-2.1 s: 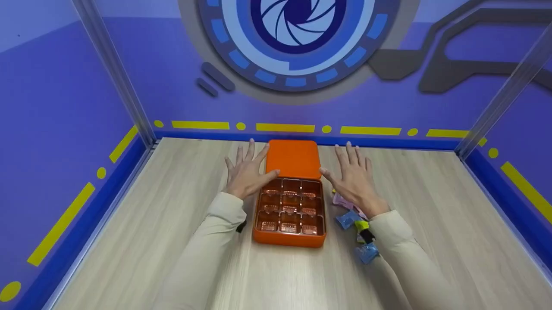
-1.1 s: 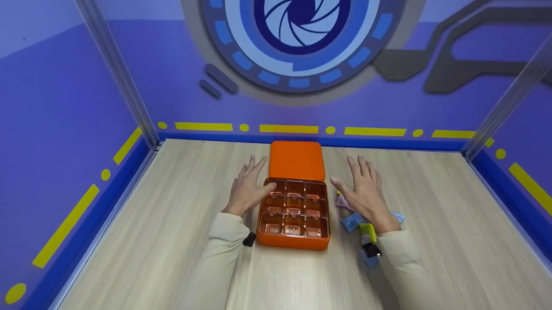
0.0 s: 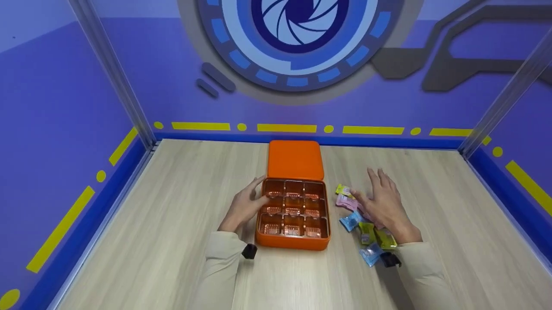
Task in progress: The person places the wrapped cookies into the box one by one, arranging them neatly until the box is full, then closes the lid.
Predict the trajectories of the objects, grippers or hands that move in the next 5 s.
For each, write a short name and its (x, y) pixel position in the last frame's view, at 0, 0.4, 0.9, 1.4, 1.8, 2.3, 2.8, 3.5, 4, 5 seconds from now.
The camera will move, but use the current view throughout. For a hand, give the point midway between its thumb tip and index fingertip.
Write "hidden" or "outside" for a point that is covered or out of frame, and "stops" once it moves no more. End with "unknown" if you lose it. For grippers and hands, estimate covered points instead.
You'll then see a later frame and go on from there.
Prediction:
blue wrapped cookie: (397, 220) (397, 220) (397, 220) (397, 220) (389, 214) (385, 212) (389, 212) (392, 204) (378, 200) (342, 199)
right hand: (364, 183) (375, 191) (388, 206) (391, 217) (390, 221) (387, 221) (394, 220) (394, 210) (382, 204) (345, 205)

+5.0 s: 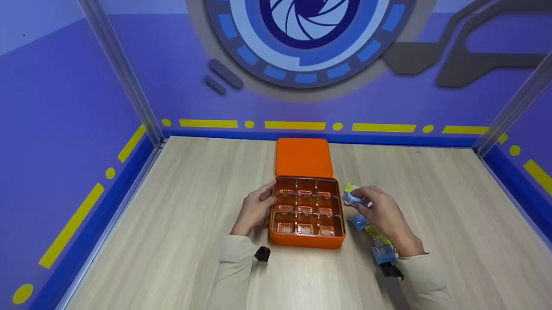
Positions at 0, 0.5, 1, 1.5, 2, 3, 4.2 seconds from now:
blue wrapped cookie: (355, 200) (336, 203) (322, 205) (306, 208) (298, 212) (288, 220) (283, 227)
right hand: (355, 204) (339, 206) (324, 209) (310, 212) (302, 216) (290, 224) (288, 228)

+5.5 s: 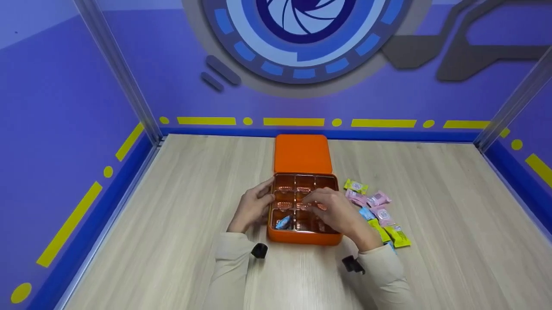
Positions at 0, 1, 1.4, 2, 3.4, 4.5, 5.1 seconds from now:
blue wrapped cookie: (366, 214) (366, 214) (366, 214) (359, 219) (357, 207) (348, 201) (335, 203)
right hand: (307, 210) (351, 205) (361, 215) (362, 222) (362, 211) (352, 205) (339, 207)

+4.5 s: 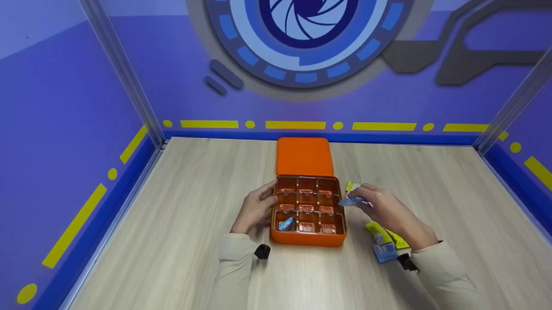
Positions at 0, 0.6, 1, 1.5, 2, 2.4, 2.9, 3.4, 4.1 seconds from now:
blue wrapped cookie: (352, 201) (338, 204) (329, 208) (319, 213) (315, 216) (311, 219) (309, 222) (308, 224) (308, 227)
right hand: (354, 207) (342, 208) (332, 212) (324, 217) (319, 220) (316, 222) (314, 225) stops

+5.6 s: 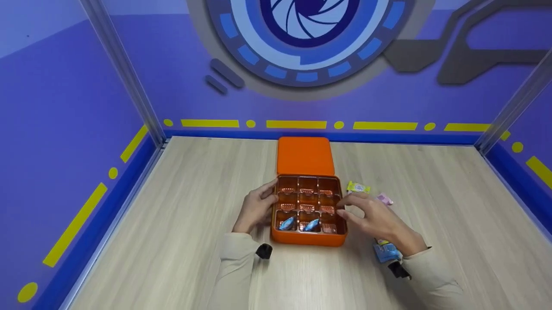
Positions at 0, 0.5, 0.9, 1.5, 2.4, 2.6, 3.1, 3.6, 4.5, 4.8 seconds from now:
right hand: (340, 213) (356, 201) (367, 199) (376, 199) (378, 205) (379, 205) (378, 205) (379, 204) (378, 200) (380, 198)

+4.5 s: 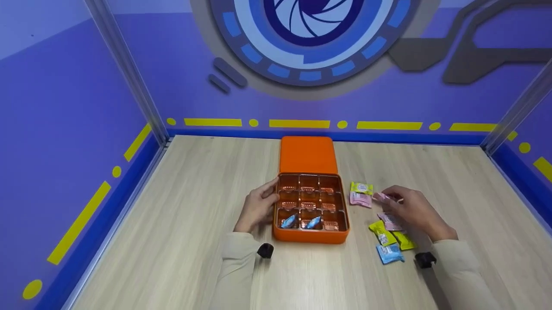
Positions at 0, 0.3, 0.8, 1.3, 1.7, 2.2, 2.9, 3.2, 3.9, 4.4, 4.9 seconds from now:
pink wrapped cookie: (384, 198) (383, 196) (374, 196) (364, 196) (356, 195) (344, 193) (332, 189) (323, 188) (310, 188) (301, 191) (293, 195)
right hand: (381, 200) (383, 199) (376, 199) (366, 199) (359, 199) (349, 197) (336, 193) (328, 192) (315, 192) (306, 193) (298, 196)

